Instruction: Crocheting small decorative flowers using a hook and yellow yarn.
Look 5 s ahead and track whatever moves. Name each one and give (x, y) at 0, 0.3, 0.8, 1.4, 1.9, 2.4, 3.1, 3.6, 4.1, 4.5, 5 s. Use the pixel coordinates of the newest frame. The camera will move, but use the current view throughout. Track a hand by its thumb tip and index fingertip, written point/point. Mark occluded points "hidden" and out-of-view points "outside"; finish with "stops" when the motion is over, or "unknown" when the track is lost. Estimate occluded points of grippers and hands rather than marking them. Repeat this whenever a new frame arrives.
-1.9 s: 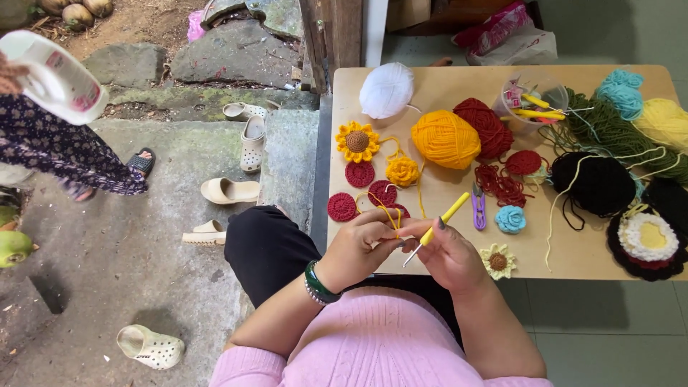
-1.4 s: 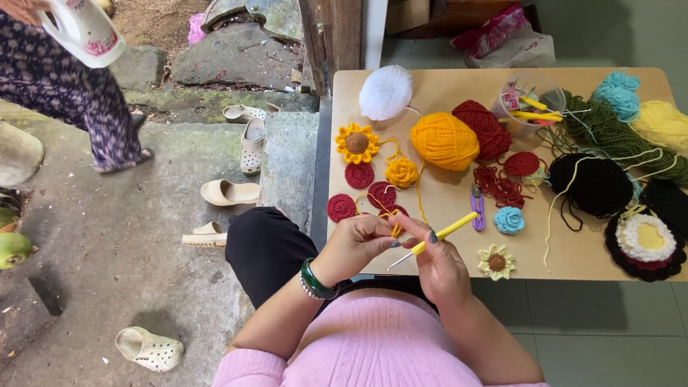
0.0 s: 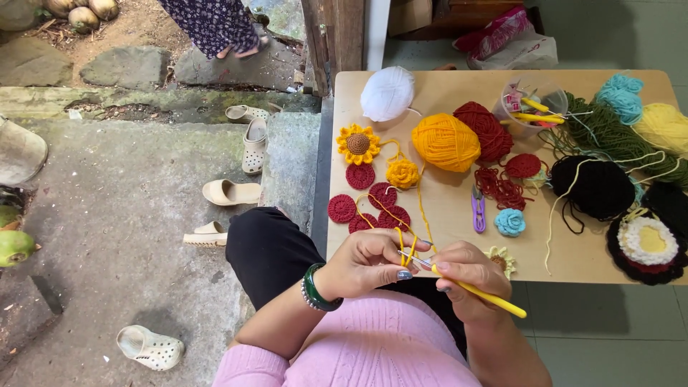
yellow-handled crochet hook: (462, 284) (463, 287) (481, 277) (481, 268) (474, 267) (460, 256) (456, 251) (463, 251) (454, 253) (474, 227) (444, 233)
yellow yarn strand being crocheted: (407, 249) (405, 255) (410, 262) (413, 263) (410, 253) (409, 249) (405, 241) (408, 239) stops
left hand: (407, 275)/(409, 272) (406, 274)/(402, 278) (412, 283)/(408, 279) (419, 281)/(426, 248) (417, 274)/(416, 237) (421, 270)/(427, 238) (414, 256)/(417, 218) (405, 249)/(412, 206) (404, 264)/(428, 215) (407, 250)/(416, 194) (408, 264)/(423, 203)
right hand: (440, 285)/(438, 271) (438, 288)/(436, 276) (460, 281)/(449, 270) (460, 273)/(448, 264) (454, 263)/(443, 256) (447, 254)/(437, 249) (445, 249)/(437, 241) (450, 247)/(442, 239) (438, 253)/(431, 245) (458, 221)/(447, 226) (408, 246)/(412, 245)

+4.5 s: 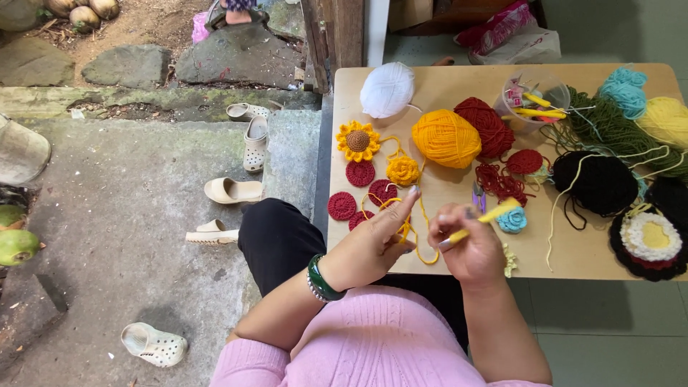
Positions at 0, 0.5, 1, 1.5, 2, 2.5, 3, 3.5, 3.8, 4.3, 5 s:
yellow-handled crochet hook: (475, 223) (445, 229) (504, 239) (449, 243) (476, 208) (456, 213) (436, 247) (424, 259) (448, 241) (463, 225) (431, 273)
yellow yarn strand being crocheted: (410, 235) (411, 239) (409, 239) (410, 238) (415, 228) (411, 219) (406, 206) (398, 225) (405, 230) (422, 225) (409, 229)
left hand: (408, 246)/(416, 190) (409, 260)/(423, 199) (406, 259)/(413, 191) (404, 256)/(412, 185) (405, 232)/(410, 207) (397, 215)/(401, 213) (413, 222)/(427, 202) (400, 213)/(418, 203) (404, 222)/(417, 228) (417, 231)/(423, 236) (410, 214)/(414, 233)
right hand: (459, 217)/(448, 222) (409, 242)/(412, 241) (519, 230)/(477, 223) (420, 247)/(430, 239) (445, 210)/(452, 200) (429, 214)/(433, 203) (410, 232)/(402, 222) (396, 255)/(389, 258) (427, 228)/(421, 241) (436, 213)/(429, 224) (410, 251)/(408, 249)

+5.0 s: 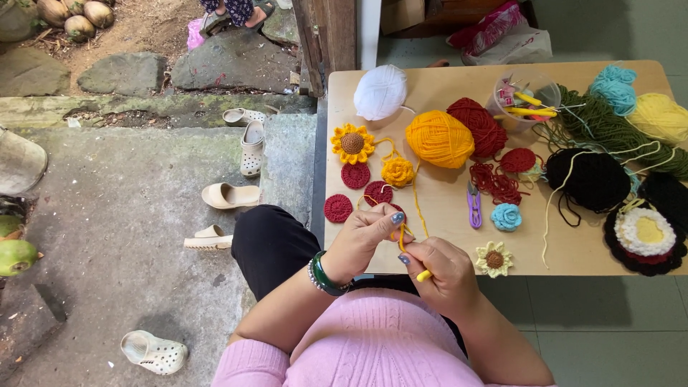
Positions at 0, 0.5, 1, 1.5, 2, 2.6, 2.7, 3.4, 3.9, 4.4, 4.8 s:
yellow-handled crochet hook: (426, 275) (432, 275) (424, 269) (502, 257) (479, 266) (469, 269) (465, 271) (474, 283) (485, 288) (498, 275) (494, 267)
yellow yarn strand being crocheted: (403, 232) (406, 228) (403, 224) (406, 228) (411, 230) (413, 236) (415, 238) (420, 253) (418, 255) (423, 266) (422, 268)
left hand: (403, 217)/(408, 236) (401, 216)/(411, 231) (407, 228)/(418, 224) (409, 238)/(418, 231) (409, 244)/(424, 234) (416, 254)/(428, 237) (416, 257)/(430, 241) (419, 271)/(430, 265) (410, 262)/(424, 262) (408, 274)/(425, 273) (408, 273)/(425, 273)
right hand: (404, 254)/(402, 252) (409, 253)/(406, 251) (403, 250)/(401, 247) (544, 253)/(486, 236) (482, 278)/(476, 265) (479, 285)/(469, 270) (473, 290)/(465, 272) (474, 302)/(461, 282) (487, 306)/(472, 286) (514, 284)/(485, 271) (507, 268)/(478, 264)

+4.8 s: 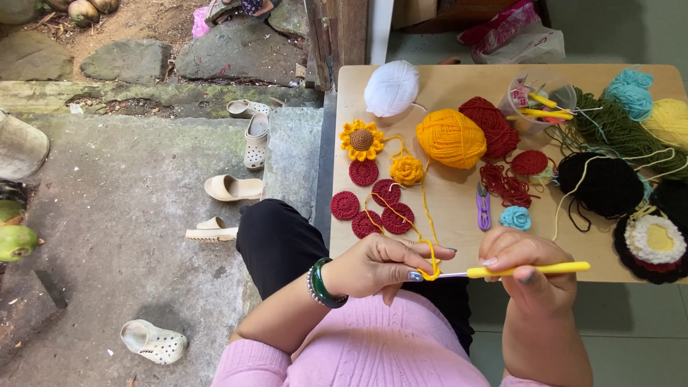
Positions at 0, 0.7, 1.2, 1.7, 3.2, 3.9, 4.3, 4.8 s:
yellow-handled crochet hook: (507, 271) (477, 256) (479, 264) (473, 259) (459, 270) (466, 257) (468, 257) (472, 255)
yellow yarn strand being crocheted: (432, 269) (435, 249) (435, 245) (438, 248) (420, 226) (427, 217) (422, 214) (430, 217)
left hand: (417, 274)/(435, 274) (429, 266)/(437, 246) (432, 265)/(443, 248) (430, 267)/(440, 248) (423, 237)/(424, 221) (431, 227)/(432, 213) (428, 225)/(427, 207) (434, 229)/(436, 218)
right hand: (522, 272)/(490, 267) (501, 255)/(471, 251) (474, 266)/(472, 254) (470, 262)/(469, 251) (463, 272)/(456, 259) (470, 257)/(461, 244) (472, 258)/(463, 244) (479, 257)/(464, 239)

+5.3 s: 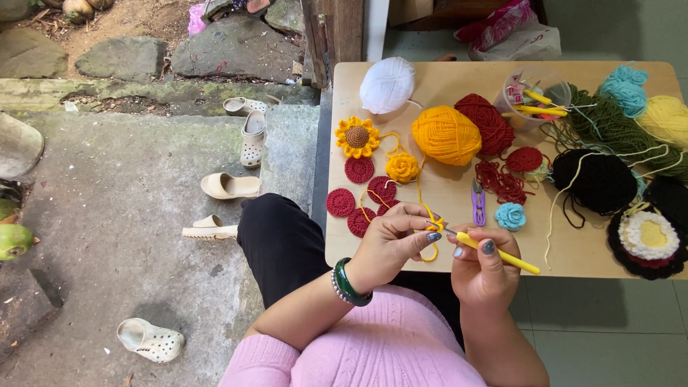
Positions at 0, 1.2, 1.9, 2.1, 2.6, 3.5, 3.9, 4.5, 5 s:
yellow-handled crochet hook: (482, 247) (480, 254) (481, 254) (474, 252) (468, 262) (484, 255) (481, 250) (464, 257) (466, 265)
left hand: (436, 236)/(438, 225) (436, 235)/(441, 228) (432, 236)/(441, 227) (431, 235)/(431, 226) (424, 232)/(427, 223) (440, 244)/(440, 242) (431, 247)/(441, 240) (429, 238)/(432, 236) (428, 238)/(435, 240)
right hand: (486, 244)/(474, 233) (481, 247)/(473, 245) (480, 243)/(473, 241) (478, 251)/(470, 242) (454, 262)/(463, 249) (468, 249)/(464, 240) (463, 243)/(459, 237) (451, 247)/(447, 238) (450, 256)/(449, 247)

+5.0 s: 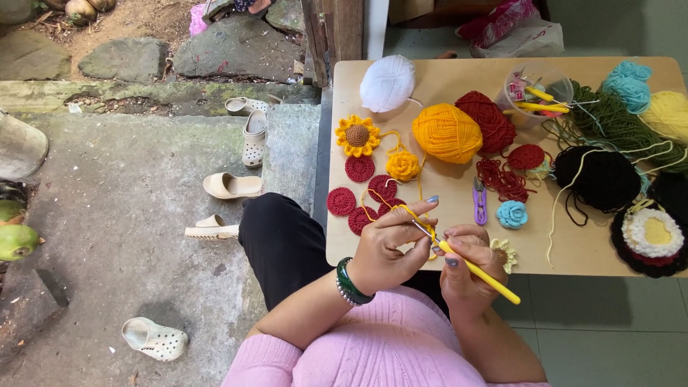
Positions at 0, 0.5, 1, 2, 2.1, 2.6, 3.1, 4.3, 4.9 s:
yellow-handled crochet hook: (467, 263) (457, 271) (462, 280) (479, 274) (479, 273) (470, 247) (477, 264) (473, 274) (476, 276)
yellow yarn strand being crocheted: (431, 234) (428, 233) (416, 241) (423, 241) (423, 239) (431, 233) (434, 243) (431, 253) (428, 247)
left hand: (428, 236)/(435, 238) (424, 239)/(431, 235) (422, 246)/(422, 253) (424, 246)/(425, 248) (420, 244)/(423, 247) (431, 246)/(435, 244) (427, 248)/(431, 245) (424, 258)/(428, 260) (420, 251)/(427, 251)
right hand: (450, 254)/(449, 245) (442, 264)/(452, 254) (440, 278)/(446, 267) (458, 275)/(463, 261) (460, 270)/(463, 258) (451, 240)/(450, 233) (462, 257)/(462, 248) (456, 272)/(456, 261) (460, 271)/(462, 261)

